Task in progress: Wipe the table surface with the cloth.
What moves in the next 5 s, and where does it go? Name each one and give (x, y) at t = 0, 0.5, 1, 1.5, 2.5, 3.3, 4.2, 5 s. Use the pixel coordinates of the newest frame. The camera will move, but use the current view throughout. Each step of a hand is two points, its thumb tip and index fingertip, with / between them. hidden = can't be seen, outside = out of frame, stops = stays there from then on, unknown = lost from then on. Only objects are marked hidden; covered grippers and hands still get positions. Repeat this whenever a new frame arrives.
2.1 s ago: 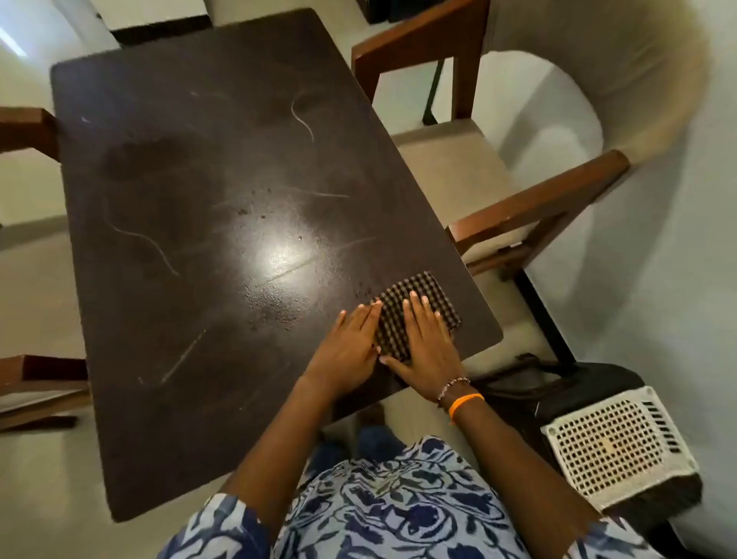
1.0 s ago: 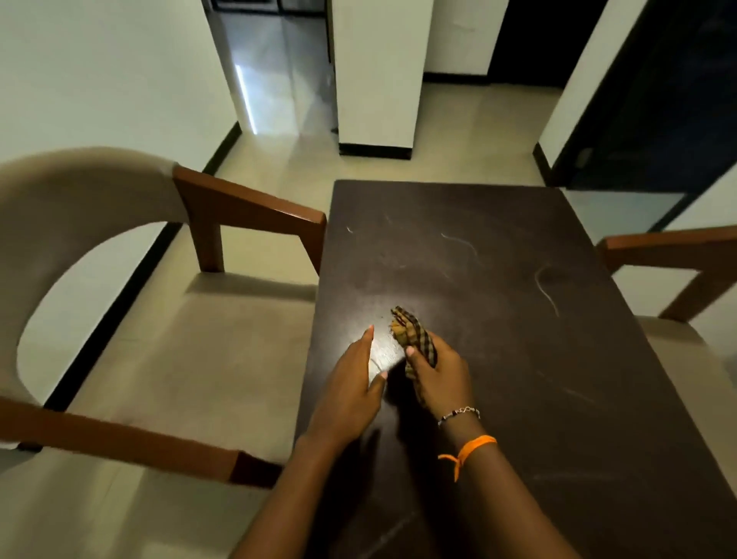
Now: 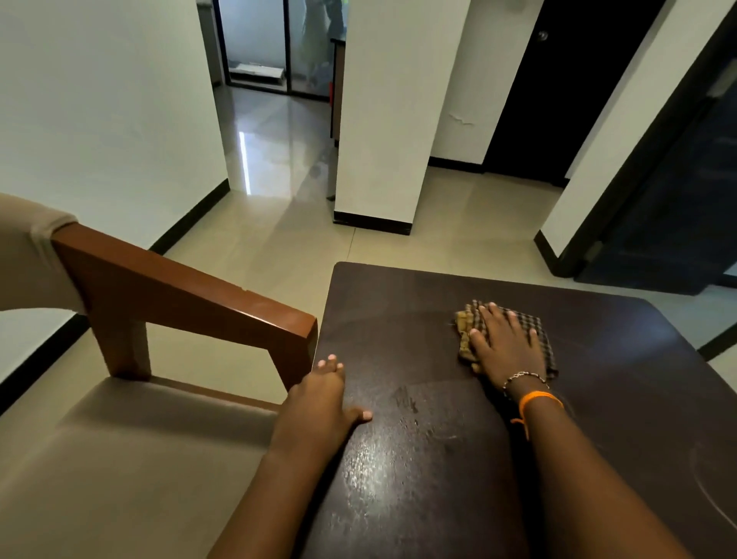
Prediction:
brown checkered cloth: (504, 338) (359, 307) (420, 288) (446, 285) (521, 334) (630, 359) (612, 323) (590, 300)
left hand: (375, 402)/(343, 347) (372, 414)/(337, 378) (375, 413)/(340, 350) (375, 410)/(342, 354) (383, 404)/(361, 340) (571, 417)/(524, 364) (565, 440)/(525, 368) (559, 437)/(523, 364)
right hand: (472, 329)/(481, 304) (325, 310)/(328, 280) (379, 284)/(397, 262) (415, 283)/(424, 261) (482, 330)/(493, 305) (599, 366)/(596, 333) (589, 327)/(584, 300) (566, 303)/(563, 281)

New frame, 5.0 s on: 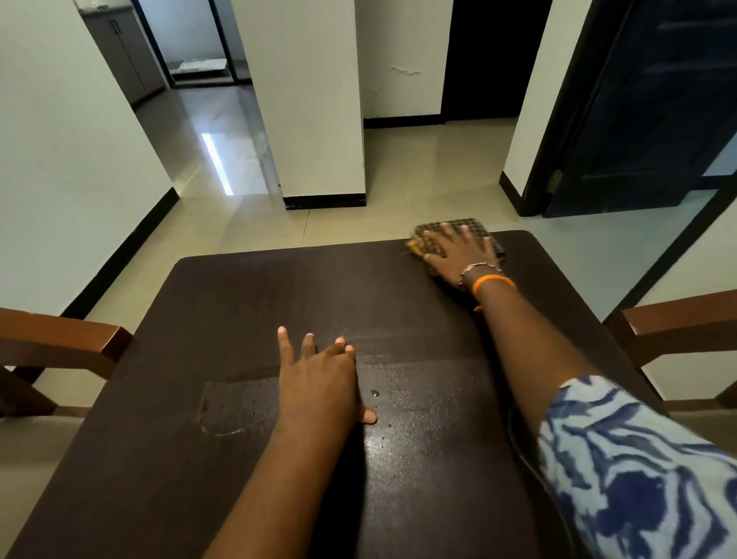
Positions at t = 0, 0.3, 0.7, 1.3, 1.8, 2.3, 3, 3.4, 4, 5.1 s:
brown checkered cloth: (455, 243) (542, 266) (388, 305) (585, 331) (434, 356) (534, 366) (635, 389) (426, 400) (516, 417) (239, 389)
left hand: (375, 405)/(349, 331) (378, 402)/(351, 341) (355, 423)/(304, 346) (366, 502)/(336, 426) (365, 501)/(337, 412) (363, 505)/(334, 407) (362, 512)/(333, 408) (360, 505)/(335, 408) (339, 491)/(293, 399) (24, 527)/(42, 480)
right hand: (427, 252)/(428, 228) (509, 270)/(519, 243) (348, 333)/(348, 295) (544, 344)/(557, 305) (400, 392)/(398, 342) (482, 375)/(499, 330) (582, 398)/(604, 353) (384, 450)/(387, 384) (453, 432)/(483, 373) (185, 412)/(219, 358)

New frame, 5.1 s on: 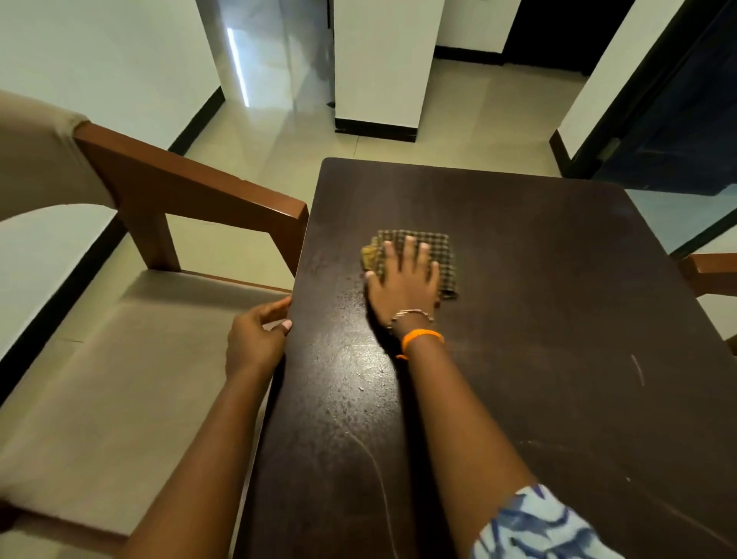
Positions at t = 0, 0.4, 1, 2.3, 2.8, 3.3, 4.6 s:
brown checkered cloth: (410, 263) (387, 250) (346, 227) (324, 284) (474, 293) (383, 285) (702, 350)
left hand: (290, 319)/(288, 295) (287, 325)/(286, 315) (288, 324)/(289, 315) (287, 338)/(287, 330) (288, 337)/(284, 331) (335, 329)/(320, 301) (568, 406)/(537, 342)
right hand: (372, 271)/(392, 239) (360, 271)/(364, 235) (307, 236)/(314, 205) (288, 315)/(281, 280) (433, 299)/(447, 268) (356, 314)/(354, 279) (668, 347)/(668, 315)

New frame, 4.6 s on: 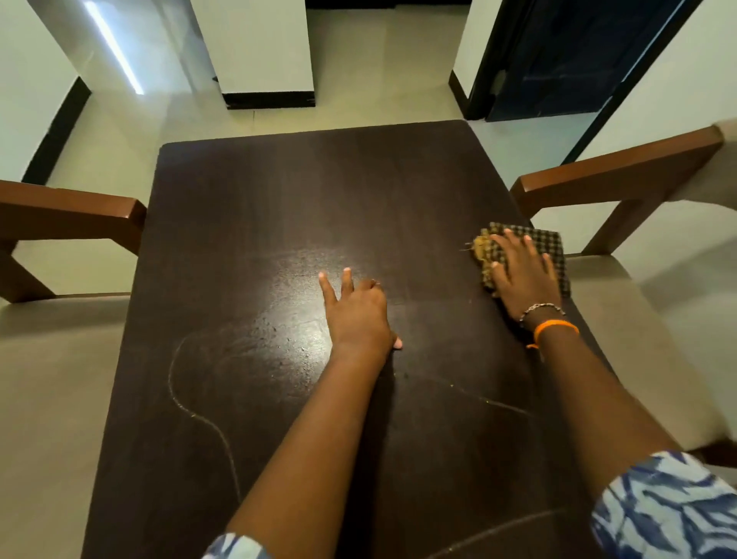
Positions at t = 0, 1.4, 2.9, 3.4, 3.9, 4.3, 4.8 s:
brown checkered cloth: (521, 258) (442, 274) (552, 296) (310, 325) (443, 302) (201, 338) (377, 282)
left hand: (405, 336)/(378, 285) (399, 333)/(377, 278) (401, 335)/(374, 275) (226, 371)/(224, 325) (150, 406)/(149, 347) (113, 432)/(105, 386) (106, 414)/(119, 383)
right hand: (495, 262)/(494, 234) (406, 297)/(406, 256) (507, 307)/(527, 272) (270, 372)/(269, 322) (396, 315)/(416, 273) (156, 386)/(156, 327) (338, 292)/(355, 254)

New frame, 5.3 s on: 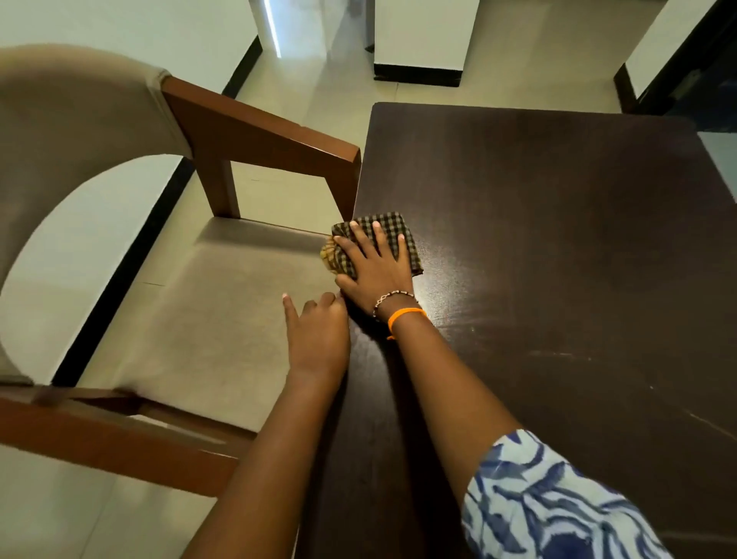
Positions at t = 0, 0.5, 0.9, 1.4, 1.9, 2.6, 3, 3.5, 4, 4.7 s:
brown checkered cloth: (373, 246) (570, 263) (384, 266) (544, 288) (378, 282) (373, 288) (555, 296) (537, 300) outside (631, 297)
left hand: (342, 310)/(344, 300) (327, 318)/(343, 300) (342, 310)/(344, 302) (326, 316)/(340, 294) (331, 340)/(334, 314) (334, 341)/(322, 327) (433, 337)/(416, 282) (483, 352)/(478, 281) (552, 370)/(536, 288) (557, 355)/(557, 290)
right hand: (336, 274)/(338, 236) (529, 265)/(547, 234) (346, 294)/(348, 256) (501, 289)/(520, 257) (344, 318)/(341, 277) (333, 323)/(332, 281) (519, 322)/(519, 276) (492, 319)/(501, 273) (689, 341)/(702, 298) (589, 324)/(588, 278)

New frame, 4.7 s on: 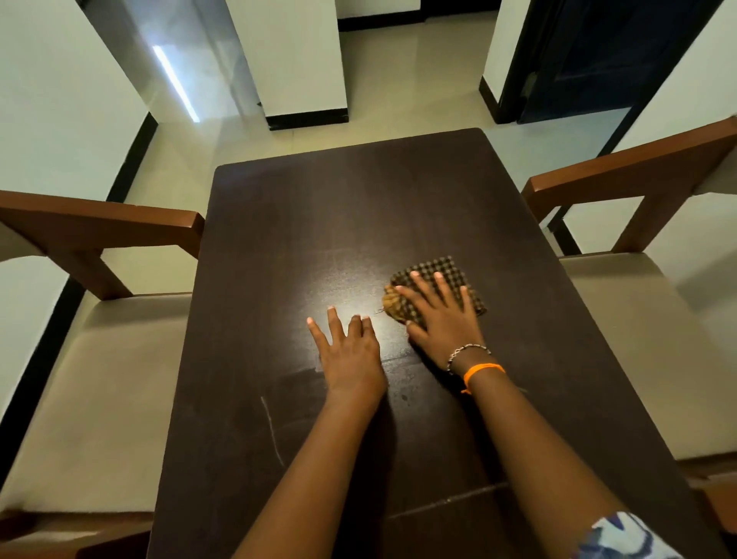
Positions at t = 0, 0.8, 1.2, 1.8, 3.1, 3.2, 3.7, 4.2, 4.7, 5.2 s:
brown checkered cloth: (434, 290) (427, 278) (557, 274) (432, 331) (603, 358) (574, 362) (507, 367) (345, 387) (432, 357) (241, 384)
left hand: (377, 359)/(365, 302) (409, 385)/(396, 308) (409, 385)/(396, 308) (405, 411)/(366, 333) (410, 419)/(384, 340) (410, 419)/(384, 340) (388, 419)/(345, 351) (240, 436)/(228, 388) (187, 456)/(177, 430) (175, 463)/(173, 437)
right hand: (409, 322)/(400, 283) (393, 307)/(393, 271) (526, 283)/(534, 252) (402, 370)/(393, 326) (561, 367)/(576, 325) (528, 371)/(542, 328) (472, 393)/(476, 345) (300, 422)/(311, 364) (399, 381)/(407, 334) (199, 426)/(212, 370)

